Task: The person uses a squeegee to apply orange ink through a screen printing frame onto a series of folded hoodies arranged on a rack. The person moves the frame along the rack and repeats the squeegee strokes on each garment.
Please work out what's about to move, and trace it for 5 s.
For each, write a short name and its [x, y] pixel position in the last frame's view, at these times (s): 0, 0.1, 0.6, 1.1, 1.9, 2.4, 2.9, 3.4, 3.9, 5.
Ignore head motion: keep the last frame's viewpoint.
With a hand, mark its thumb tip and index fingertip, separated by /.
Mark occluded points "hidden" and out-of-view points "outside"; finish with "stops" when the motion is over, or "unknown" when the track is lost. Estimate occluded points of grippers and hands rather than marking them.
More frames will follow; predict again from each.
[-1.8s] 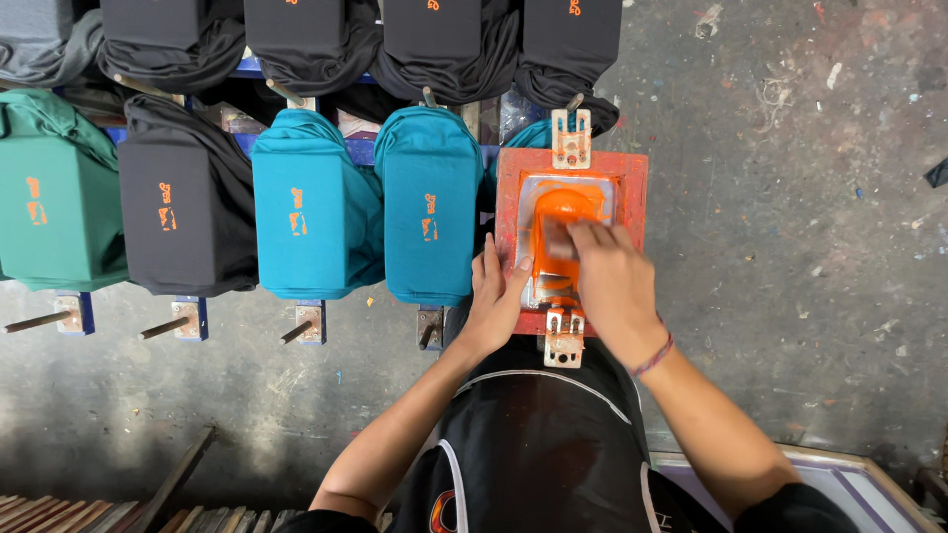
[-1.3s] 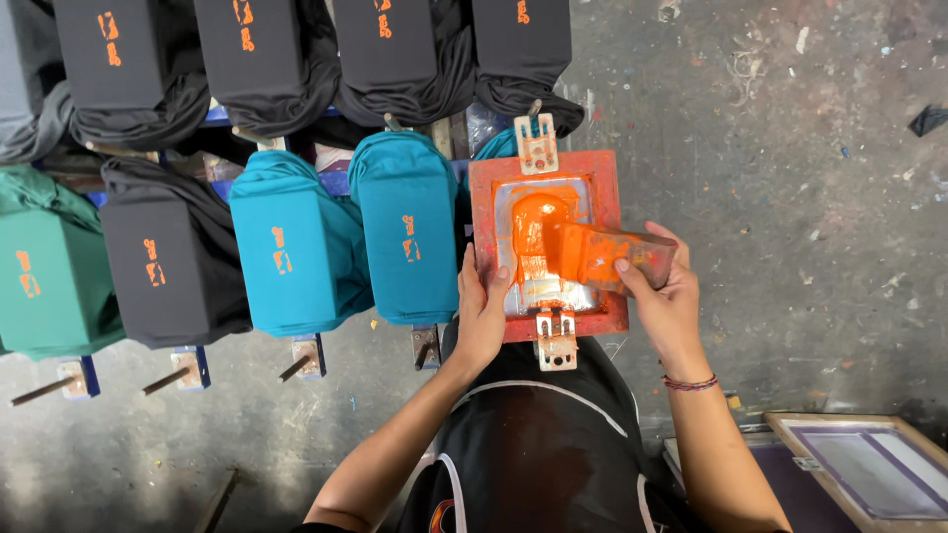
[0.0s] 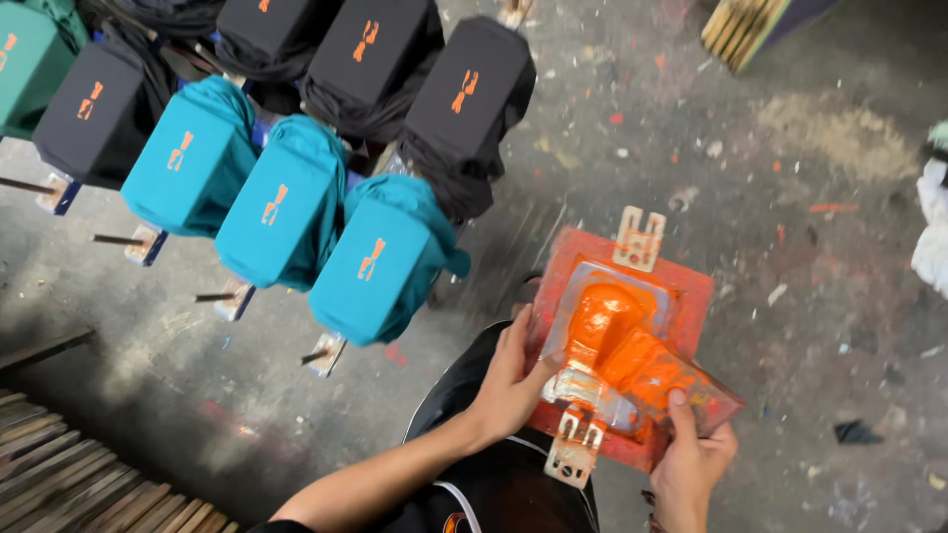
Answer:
red screen printing frame: [612, 349] [617, 305] outside outside outside outside outside outside outside outside
ink-stained wooden squeegee: [667, 382] [670, 335] [720, 8] outside outside outside outside outside outside outside
left hand: [556, 354]/[528, 306] [556, 309]/[526, 271] [608, 7]/[559, 2] outside outside outside outside outside outside outside
right hand: [680, 392]/[689, 387] [680, 342]/[686, 338] [738, 4]/[739, 4] outside outside outside outside outside outside outside

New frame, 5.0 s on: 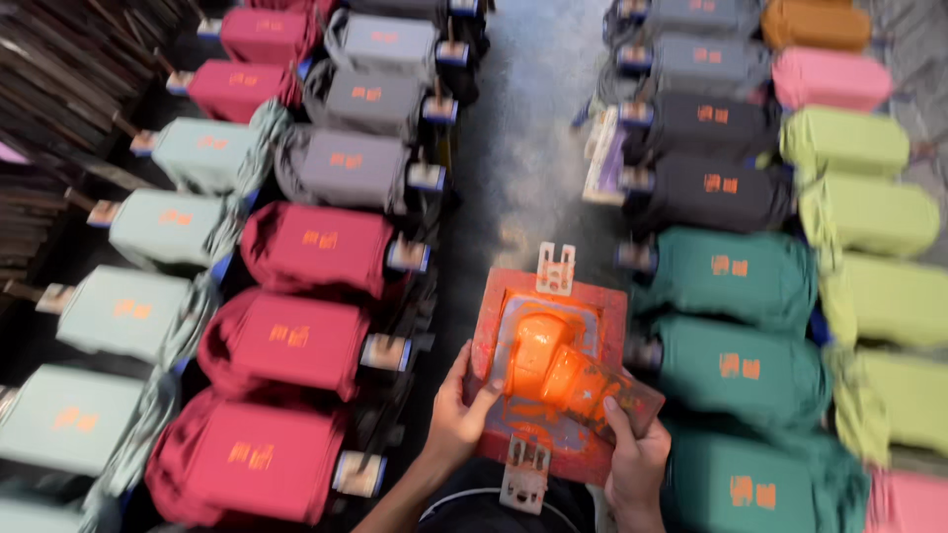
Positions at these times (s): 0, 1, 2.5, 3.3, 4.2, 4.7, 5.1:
red screen printing frame: [547, 375] outside outside outside outside stops
ink-stained wooden squeegee: [612, 397] outside outside outside outside outside outside
left hand: [497, 381]/[473, 341] outside outside outside outside stops
right hand: [611, 400]/[624, 376] outside outside outside outside outside outside

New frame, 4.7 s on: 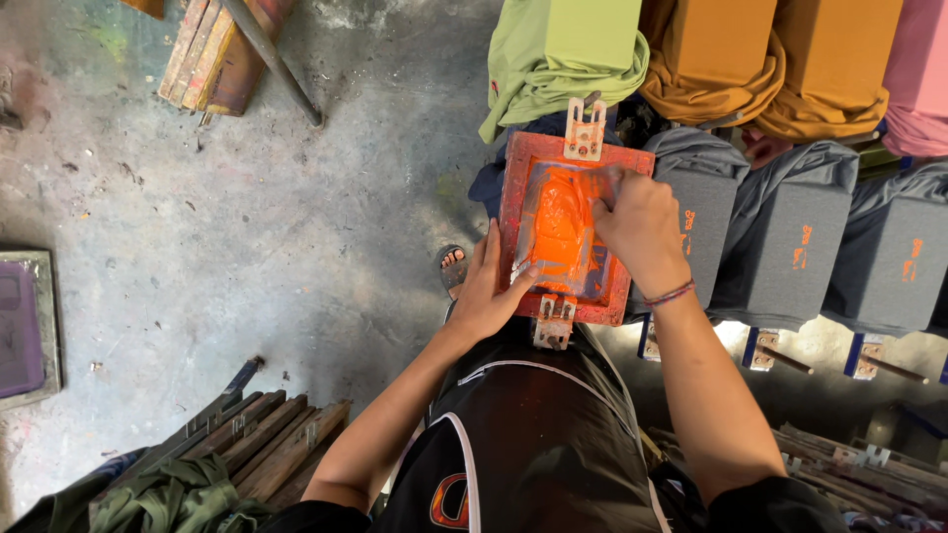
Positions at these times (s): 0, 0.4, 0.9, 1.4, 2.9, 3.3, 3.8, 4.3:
red screen printing frame: [572, 228] [570, 230] [571, 233] [572, 233] [672, 265] [721, 239] [713, 244] [726, 244]
ink-stained wooden squeegee: [610, 190] [562, 195] [577, 217] [585, 234] [672, 297] [727, 263] [708, 286] [727, 218]
left hand: [540, 271]/[492, 220] [534, 279]/[494, 233] [533, 283]/[494, 241] [537, 273]/[495, 231] [687, 293]/[585, 235] [757, 256]/[637, 225] [730, 279]/[634, 234] [719, 281]/[631, 232]
right hand: [596, 203]/[613, 198] [583, 210]/[573, 211] [592, 229]/[569, 227] [587, 245]/[572, 230] [711, 293]/[744, 254] [760, 249]/[771, 216] [740, 282]/[770, 226] [733, 228]/[716, 227]

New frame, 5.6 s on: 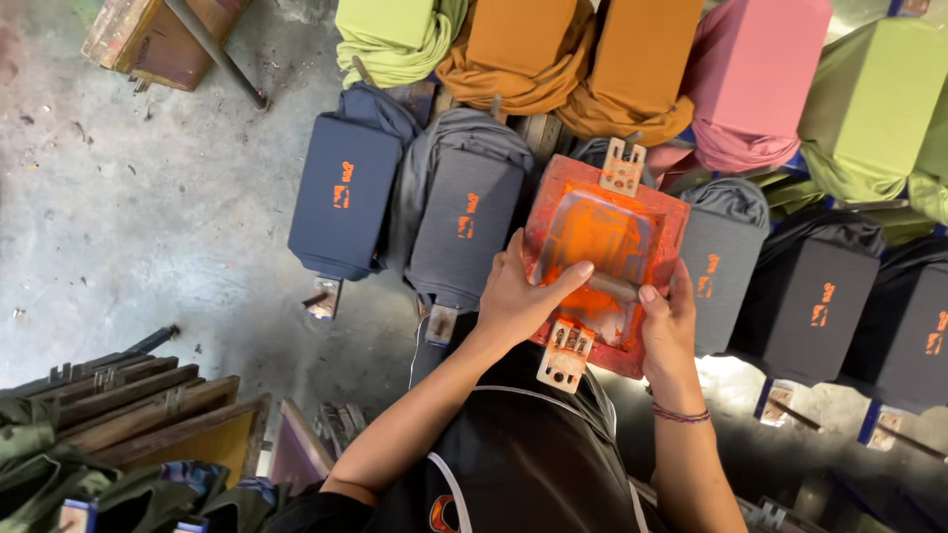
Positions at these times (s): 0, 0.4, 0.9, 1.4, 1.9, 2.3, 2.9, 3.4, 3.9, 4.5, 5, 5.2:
red screen printing frame: [598, 266] [607, 264] [606, 257] [603, 255] [631, 269] [734, 300] [736, 295] [757, 297] [754, 295] [751, 297] [863, 336] [885, 321]
ink-stained wooden squeegee: [600, 284] [596, 301] [596, 276] [590, 286] [622, 317] [742, 317] [733, 334] [748, 336] [737, 317] [737, 335] [869, 356] [884, 345]
left hand: [590, 266]/[515, 227] [597, 291]/[527, 241] [590, 285]/[524, 234] [593, 296]/[524, 233] [624, 319]/[544, 242] [775, 315]/[661, 271] [754, 330]/[662, 274] [755, 329]/[658, 271] [743, 335]/[658, 270] [747, 343]/[665, 275] outside/[798, 313] outside/[804, 297]
right hand: [646, 287]/[681, 262] [633, 309]/[679, 262] [605, 291]/[595, 285] [589, 324]/[593, 272] [670, 329]/[708, 267] [782, 312]/[794, 289] [766, 332]/[794, 284] [740, 367]/[810, 283] [735, 333]/[722, 309] [769, 343]/[810, 284] [899, 341]/[893, 318] [921, 332]/[915, 303]

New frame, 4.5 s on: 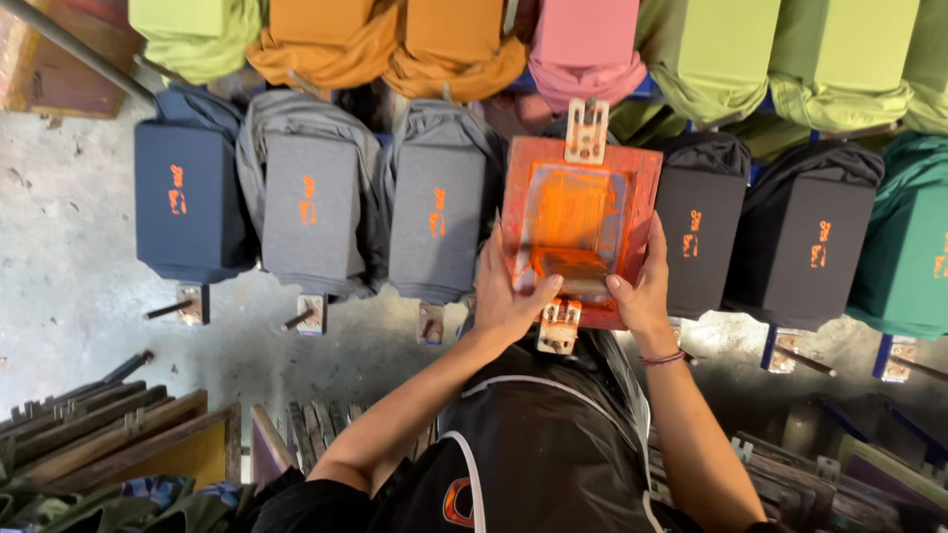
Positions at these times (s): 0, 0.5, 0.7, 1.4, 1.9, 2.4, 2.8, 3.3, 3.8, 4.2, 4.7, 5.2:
red screen printing frame: [579, 232] [712, 254] [730, 235] [742, 251] [731, 247] [719, 242] stops
ink-stained wooden squeegee: [572, 274] [721, 273] [733, 259] [740, 289] [739, 204] [745, 276] [754, 224] [707, 258] [732, 227] [714, 236] [709, 259] [734, 221]
left hand: [561, 281]/[495, 224] [754, 271]/[634, 240] [760, 257]/[642, 223] [747, 286]/[638, 238] [713, 273]/[634, 233] [696, 268]/[630, 231] [696, 267]/[630, 231] [681, 276]/[627, 250] stops
right hand: [601, 277]/[654, 209] [760, 253]/[769, 230] [773, 240]/[784, 210] [742, 309]/[804, 215] [732, 219]/[728, 205] [738, 291]/[769, 279] [745, 234]/[778, 214] [713, 269]/[688, 267] [742, 233]/[731, 218] [732, 236]/[707, 230] [717, 254]/[700, 261] [739, 220]/[730, 212]

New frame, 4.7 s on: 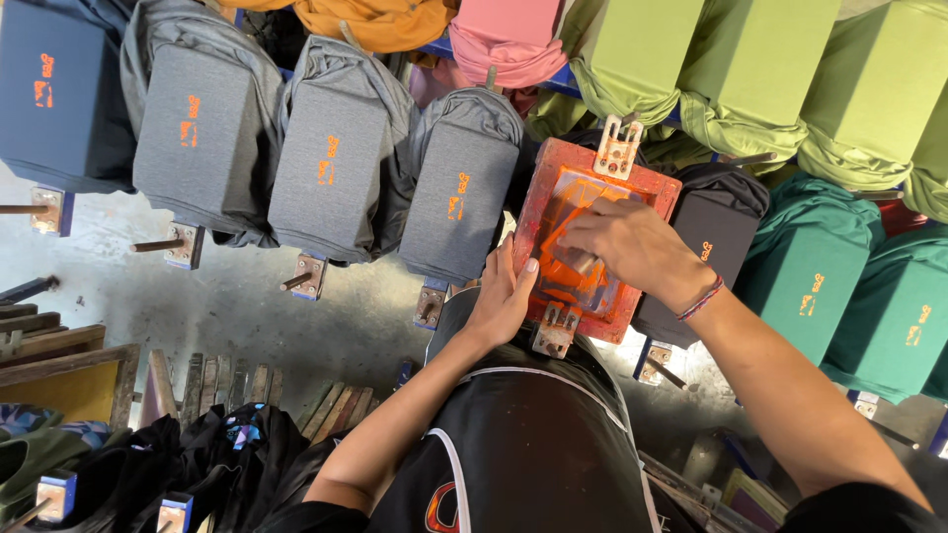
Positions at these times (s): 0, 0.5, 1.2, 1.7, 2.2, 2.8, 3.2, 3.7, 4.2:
red screen printing frame: [591, 240] [591, 241] [598, 240] [592, 237] [653, 269] [738, 272] stops
ink-stained wooden squeegee: [578, 250] [612, 219] [603, 227] [586, 279] [642, 313] [720, 313] [727, 321] [725, 315] [703, 306]
left hand: [534, 258]/[509, 236] [535, 260]/[510, 238] [561, 273]/[512, 228] [579, 282]/[514, 217] [655, 306]/[565, 239] [751, 314]/[659, 256] [752, 319]/[659, 257] [744, 316]/[646, 257] [736, 327]/[647, 255]
right hand: [586, 247]/[570, 251] [616, 219]/[610, 209] [615, 240]/[594, 219] [592, 310]/[679, 237] [688, 326]/[729, 274] [750, 314]/[794, 266] [769, 329]/[793, 271] [707, 341]/[751, 278] [726, 334]/[707, 306]

